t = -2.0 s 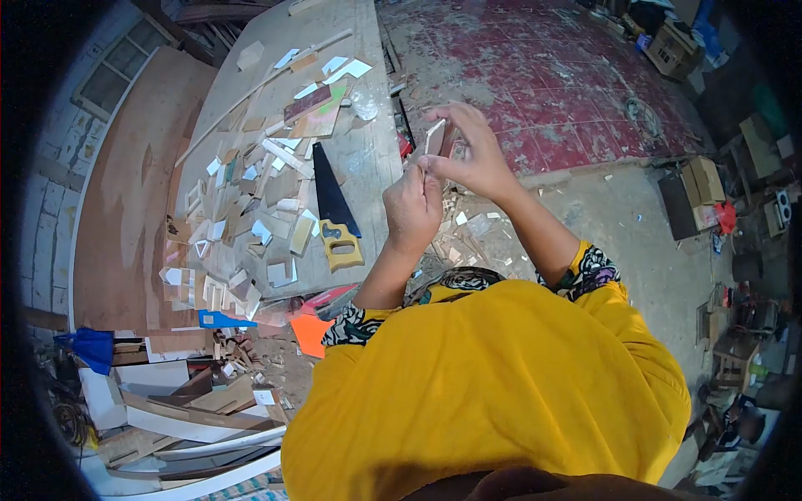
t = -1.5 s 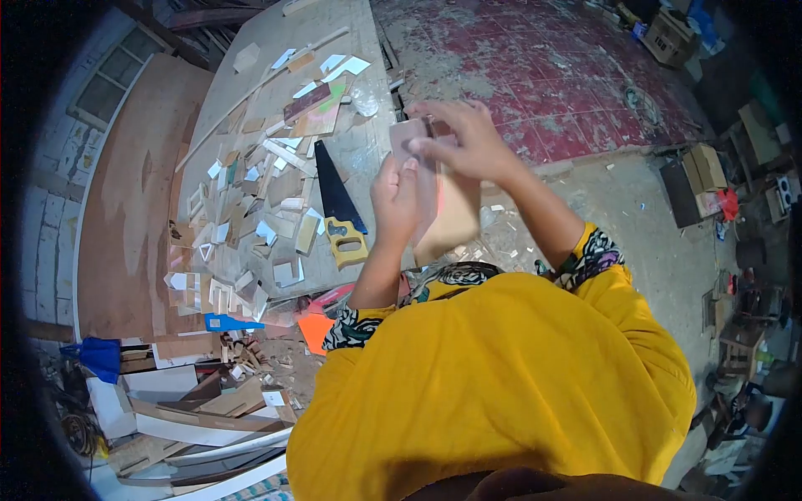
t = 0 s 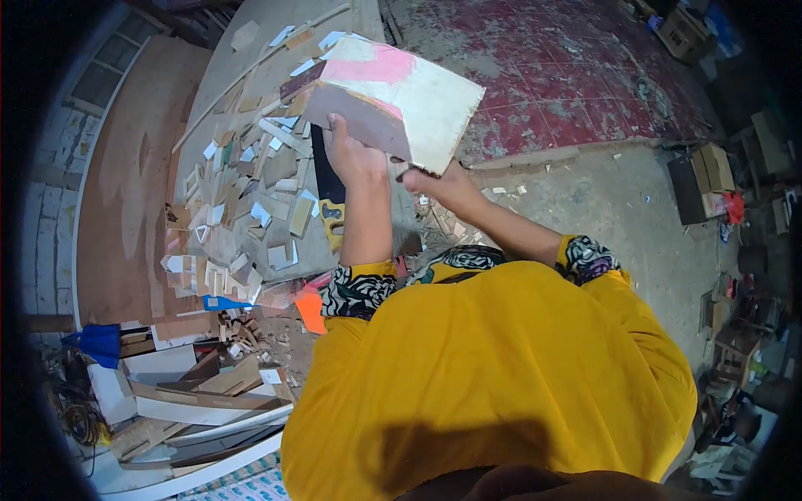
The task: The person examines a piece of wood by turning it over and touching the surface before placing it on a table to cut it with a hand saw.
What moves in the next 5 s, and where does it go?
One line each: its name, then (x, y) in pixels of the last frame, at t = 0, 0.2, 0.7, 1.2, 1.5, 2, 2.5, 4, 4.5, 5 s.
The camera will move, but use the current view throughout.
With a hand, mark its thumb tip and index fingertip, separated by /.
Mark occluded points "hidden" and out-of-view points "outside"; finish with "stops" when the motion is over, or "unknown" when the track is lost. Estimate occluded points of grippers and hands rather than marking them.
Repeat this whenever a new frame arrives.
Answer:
pink, cream and mauve wooden board: (393, 103) (402, 93) (409, 96) (361, 148) (311, 173) (256, 212) (284, 197) (376, 198) (379, 207) (376, 210)
hand saw with yellow handle: (330, 190) (330, 190) (330, 190) (330, 190) (330, 190) (316, 197) (314, 206) (346, 328) (360, 332) (364, 334)
left hand: (331, 116)/(339, 102) (347, 115)/(351, 101) (362, 123)/(361, 113) (319, 168)/(320, 160) (281, 205)/(286, 198) (234, 243)/(237, 237) (253, 218)/(261, 209) (358, 204)/(360, 208) (358, 212)/(362, 220) (372, 231)/(366, 216)
right hand: (406, 187)/(404, 168) (424, 139)/(421, 140) (440, 146)/(438, 144) (450, 177)/(450, 177) (384, 244)/(378, 232) (336, 257)/(328, 242) (354, 223)/(350, 213) (411, 361)/(420, 340) (422, 366)/(429, 346) (419, 368)/(425, 351)

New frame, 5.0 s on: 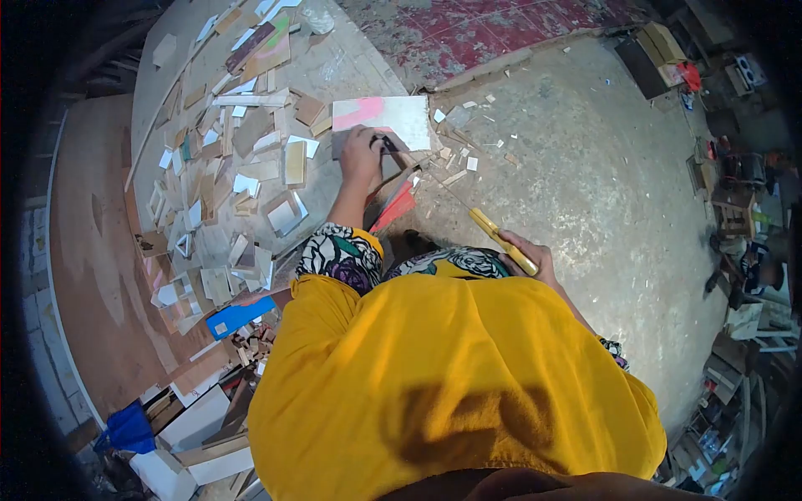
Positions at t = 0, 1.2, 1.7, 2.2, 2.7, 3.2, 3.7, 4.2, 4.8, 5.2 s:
hand saw with yellow handle: (460, 203) (456, 188) (455, 193) (452, 188) (454, 187) (445, 179) (452, 178) (468, 196) (468, 199) (468, 189)
left hand: (381, 148)/(369, 136) (398, 151)/(386, 129) stops
right hand: (502, 257)/(502, 233) (497, 247)/(503, 252) (495, 248)/(503, 248) (495, 247)/(504, 248) (497, 244)/(504, 244) (486, 242)/(494, 244) (494, 236)/(502, 238) (509, 255)/(520, 261) (508, 257)/(520, 260) (507, 249)/(518, 253)

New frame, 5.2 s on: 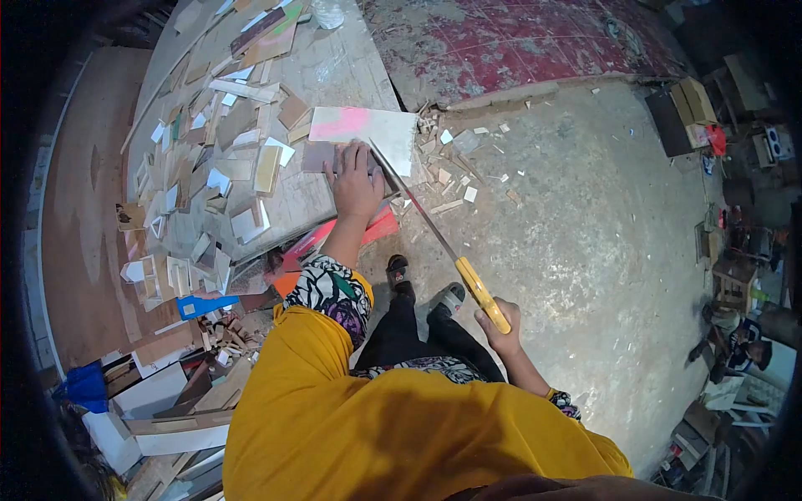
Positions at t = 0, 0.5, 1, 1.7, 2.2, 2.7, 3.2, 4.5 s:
hand saw with yellow handle: (441, 239) (431, 243) (425, 229) (424, 234) (415, 210) (436, 234) (431, 227) (409, 201)
right hand: (474, 314)/(486, 319) (464, 314)/(471, 314) (459, 301)/(467, 304) (457, 299)/(463, 300) (451, 282)/(461, 286) (472, 306)/(480, 310) (468, 291)/(475, 295) (450, 273)/(458, 278)

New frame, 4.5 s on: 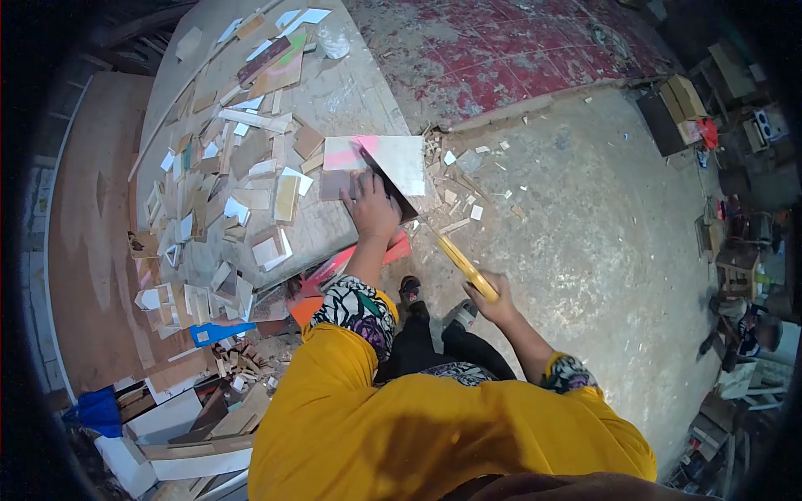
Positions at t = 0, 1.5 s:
hand saw with yellow handle: (427, 225) (511, 275)
right hand: (470, 290)/(477, 293) (540, 346)/(541, 347)

